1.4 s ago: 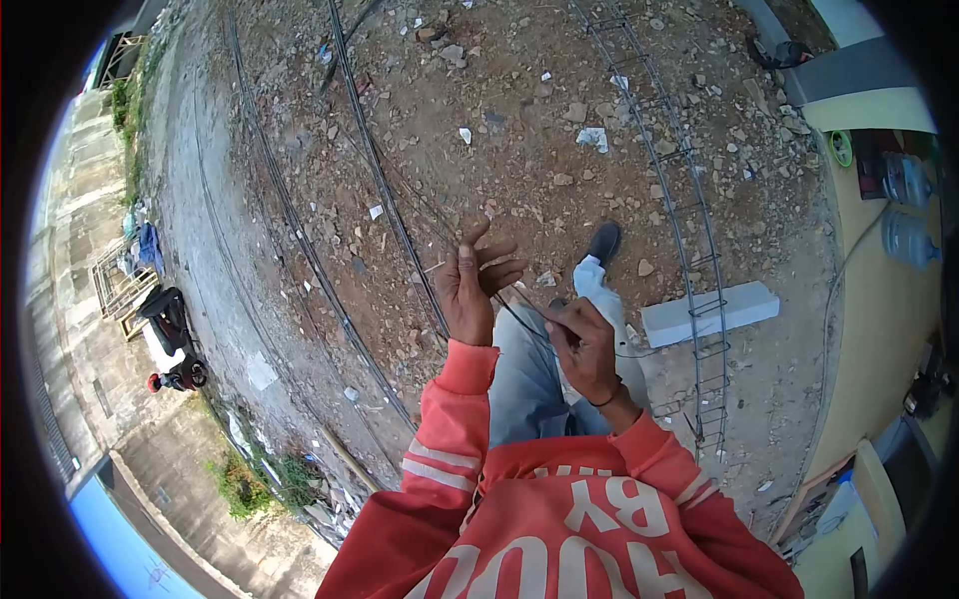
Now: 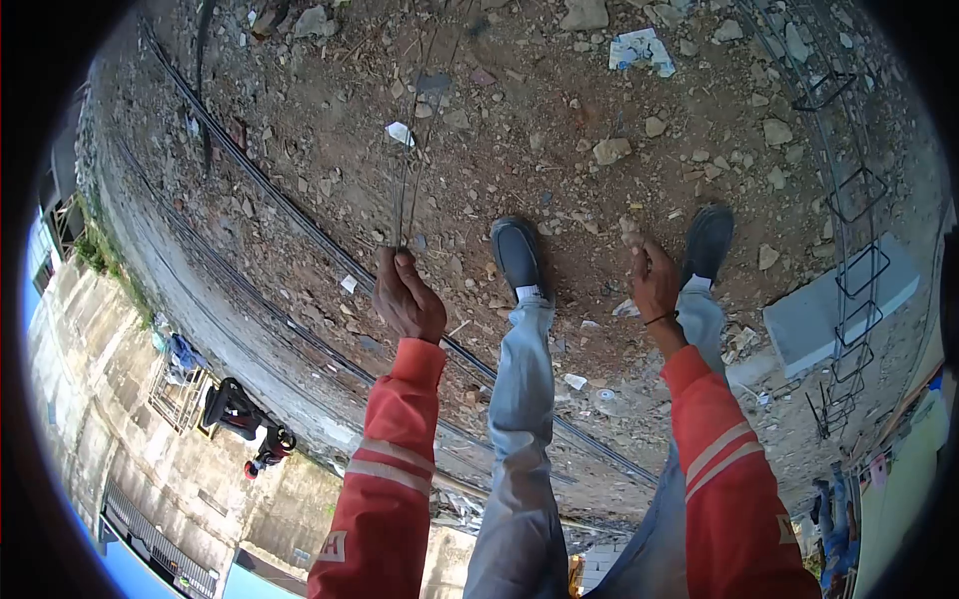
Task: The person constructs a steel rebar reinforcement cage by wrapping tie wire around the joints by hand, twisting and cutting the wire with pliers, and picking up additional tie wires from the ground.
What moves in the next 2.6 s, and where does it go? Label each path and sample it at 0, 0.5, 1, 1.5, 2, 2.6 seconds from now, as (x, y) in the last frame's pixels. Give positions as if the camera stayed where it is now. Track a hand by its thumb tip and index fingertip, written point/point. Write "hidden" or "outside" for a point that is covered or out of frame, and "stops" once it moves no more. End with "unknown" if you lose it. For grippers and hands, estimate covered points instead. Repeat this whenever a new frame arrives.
bundle of thin tie wires: (411, 150) (434, 9) hidden hidden hidden hidden
single thin tie wire: (641, 240) (794, 358) hidden hidden hidden hidden
left hand: (400, 254)/(406, 255) (780, 383)/(770, 358) unknown
right hand: (640, 245)/(638, 234) (846, 355)/(831, 342) unknown

